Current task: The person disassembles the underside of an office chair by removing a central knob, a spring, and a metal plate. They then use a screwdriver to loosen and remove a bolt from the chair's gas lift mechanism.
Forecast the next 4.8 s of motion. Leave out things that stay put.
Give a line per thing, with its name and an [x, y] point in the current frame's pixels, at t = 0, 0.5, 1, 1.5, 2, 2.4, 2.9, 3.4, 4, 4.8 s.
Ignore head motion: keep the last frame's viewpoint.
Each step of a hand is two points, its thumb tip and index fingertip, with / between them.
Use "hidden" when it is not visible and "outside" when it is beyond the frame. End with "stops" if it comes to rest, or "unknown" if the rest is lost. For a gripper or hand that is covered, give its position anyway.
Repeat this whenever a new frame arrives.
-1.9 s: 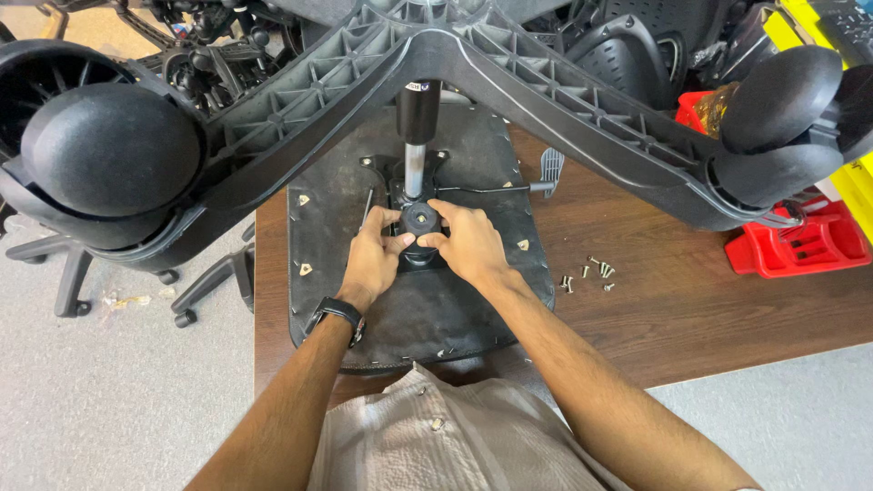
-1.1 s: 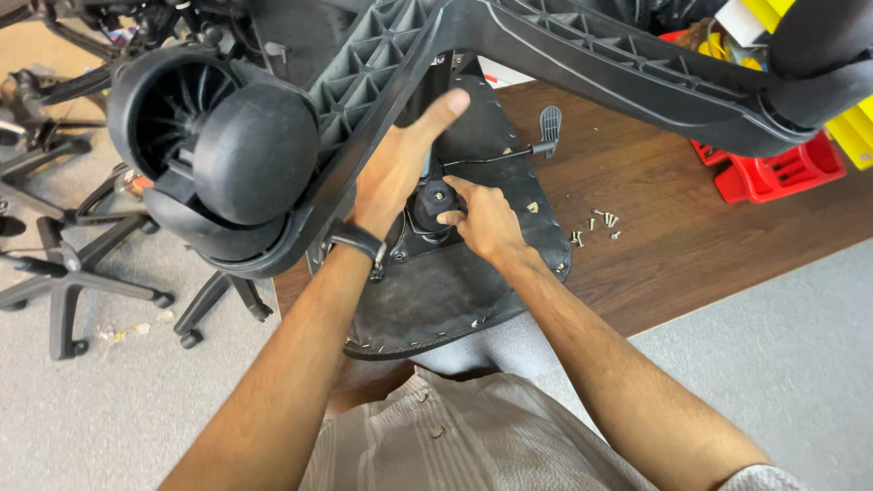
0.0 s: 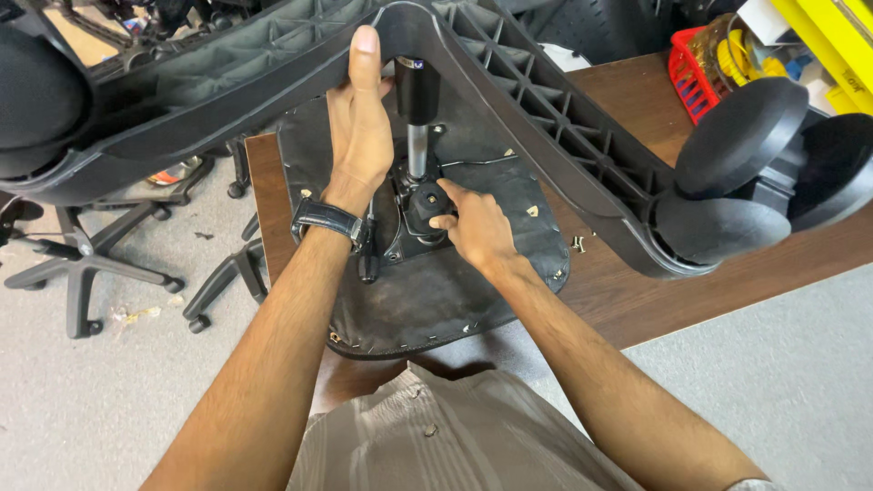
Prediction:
round black tension knob: [430, 205] [428, 206] [432, 210] [419, 208] stops
black five-star chair base with casters: [406, 11] [410, 19] outside stops
left hand: [360, 51]/[387, 45] [364, 53]/[393, 78] [382, 204]/[379, 174] [426, 254]/[418, 201] [428, 233]/[422, 199] [422, 229]/[423, 205] [431, 230]/[429, 206] [423, 220]/[424, 213] [419, 225]/[426, 205] [409, 239]/[431, 211]
right hand: [435, 220]/[444, 178] [434, 221]/[441, 179] [422, 228]/[445, 185] [408, 226]/[441, 190] [414, 230]/[432, 197] [415, 228]/[431, 193] [409, 213]/[446, 184] [413, 202]/[426, 197] [411, 208]/[420, 206] [408, 227]/[430, 195]

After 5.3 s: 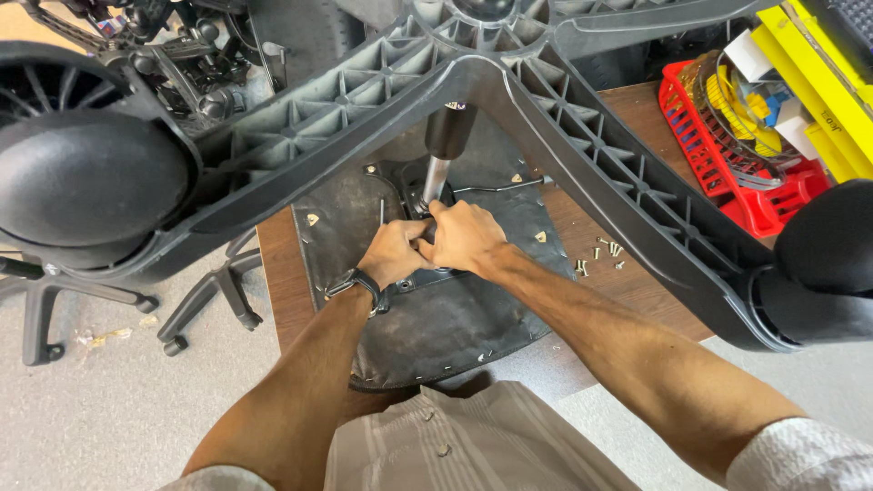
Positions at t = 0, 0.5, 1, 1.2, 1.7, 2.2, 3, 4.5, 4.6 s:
left hand: [436, 263]/[436, 241] [434, 259]/[436, 237] [426, 258]/[431, 226] [417, 258]/[427, 227] [424, 239]/[432, 233] stops
right hand: [417, 246]/[442, 218] [424, 249]/[437, 224] [418, 231]/[458, 218] [420, 231]/[444, 214] [425, 229]/[442, 221] [421, 239]/[438, 221] [423, 232]/[443, 220] [447, 256]/[449, 241] [439, 249]/[443, 235]

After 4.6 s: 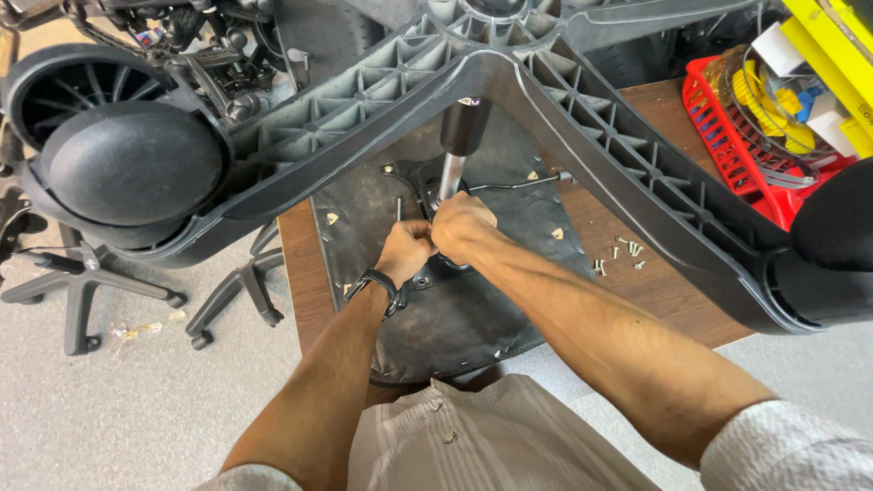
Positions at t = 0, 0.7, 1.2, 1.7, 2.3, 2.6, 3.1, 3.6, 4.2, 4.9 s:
round black tension knob: hidden [444, 227] [451, 223] [451, 226] [452, 229] [463, 230] [477, 245] [482, 246] hidden hidden
left hand: [437, 241]/[443, 240] [427, 246]/[437, 248] [428, 240]/[441, 234] [429, 238]/[439, 227] [431, 247]/[438, 239] [443, 265]/[441, 218] [467, 268]/[482, 230] [482, 248]/[478, 236] [481, 235]/[474, 220] [475, 252]/[465, 244]
right hand: [453, 247]/[457, 233] [442, 251]/[453, 216] [438, 247]/[465, 216] [441, 254]/[460, 217] [447, 256]/[460, 212] [459, 262]/[491, 216] [464, 269]/[471, 242] [461, 251]/[467, 233] [462, 247]/[473, 228] [456, 257]/[472, 231]

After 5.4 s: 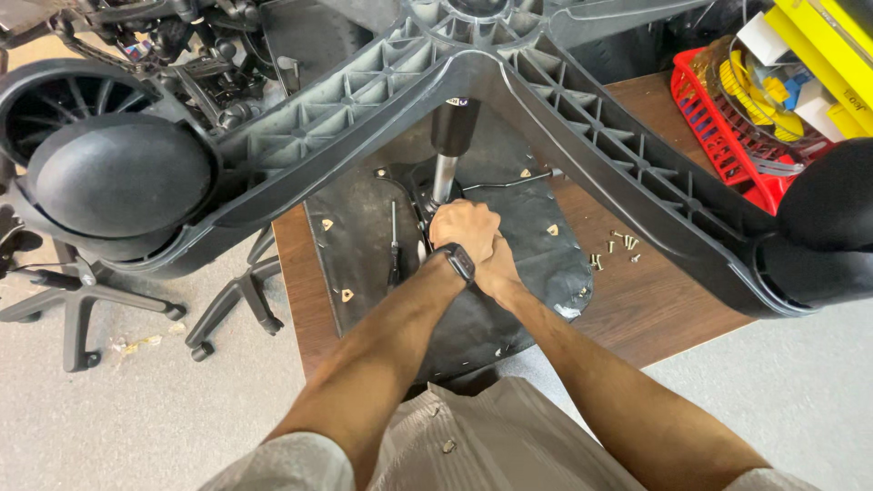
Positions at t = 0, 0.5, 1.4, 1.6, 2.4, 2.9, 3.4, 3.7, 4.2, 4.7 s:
round black tension knob: hidden hidden hidden hidden hidden hidden hidden [452, 220] [449, 228] [465, 205]
left hand: [477, 240]/[470, 230] [472, 254]/[472, 237] [475, 238]/[464, 216] [481, 223]/[460, 215] [425, 239]/[442, 219] [425, 225]/[438, 224] [459, 189]/[451, 210] [447, 202]/[447, 226] [444, 207]/[443, 226] [482, 194]/[474, 208]
right hand: [459, 244]/[466, 234] [452, 255]/[467, 231] [459, 244]/[466, 227] [447, 262]/[453, 234] [429, 245]/[459, 216] [441, 255]/[455, 211] [437, 223]/[463, 202] [433, 229]/[457, 208] [437, 232]/[454, 209] [442, 220]/[465, 207]

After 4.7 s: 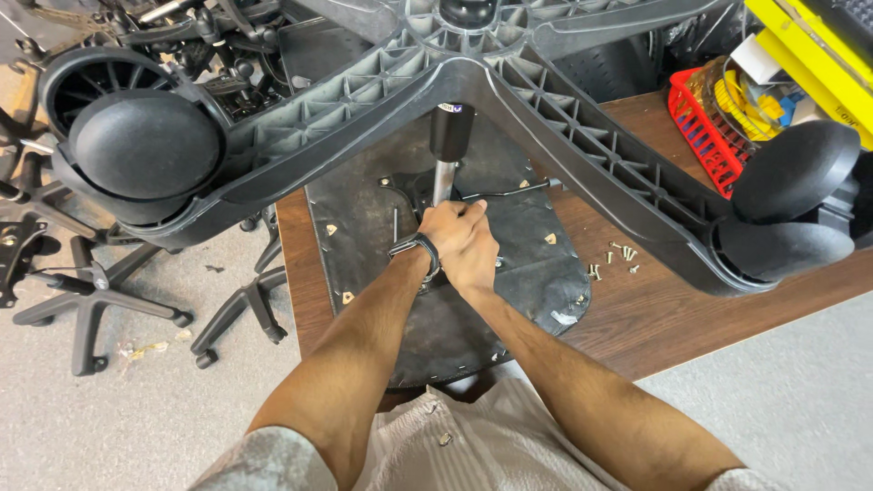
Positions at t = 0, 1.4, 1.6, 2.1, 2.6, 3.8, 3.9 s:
left hand: [478, 204]/[471, 217] [472, 210]/[468, 217] [468, 208]/[473, 210] [449, 208]/[452, 217] [480, 216]/[474, 222] stops

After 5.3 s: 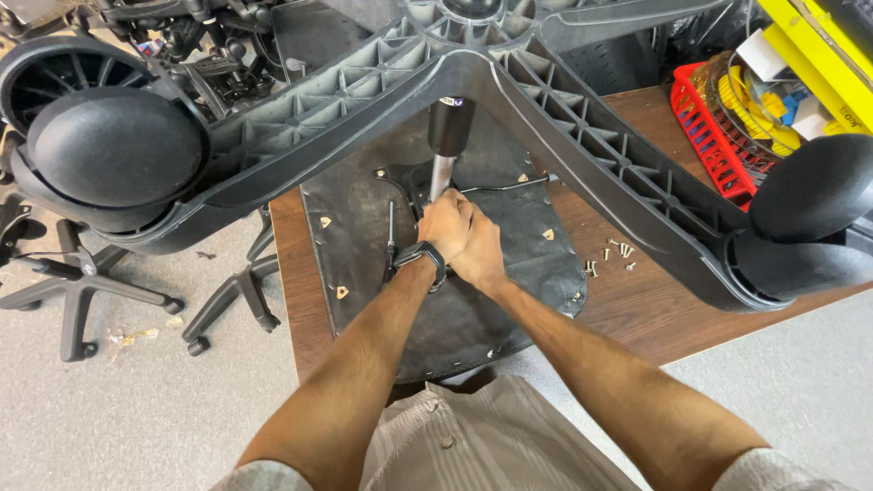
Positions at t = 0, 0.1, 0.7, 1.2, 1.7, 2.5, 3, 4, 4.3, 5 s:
left hand: [464, 201]/[463, 204] [461, 200]/[459, 202] [475, 199]/[482, 202] [467, 244]/[465, 202] [469, 249]/[460, 202] [478, 239]/[451, 213] [468, 248]/[469, 207] [462, 245]/[460, 207] [466, 246]/[455, 212] [458, 245]/[458, 209]
right hand: [434, 228]/[453, 206] [435, 233]/[449, 210] [439, 219]/[473, 210] [440, 233]/[455, 216] [448, 241]/[465, 212] [456, 242]/[448, 209] [444, 235]/[465, 215] [442, 233]/[462, 214] [450, 241]/[456, 214] [442, 245]/[462, 216]

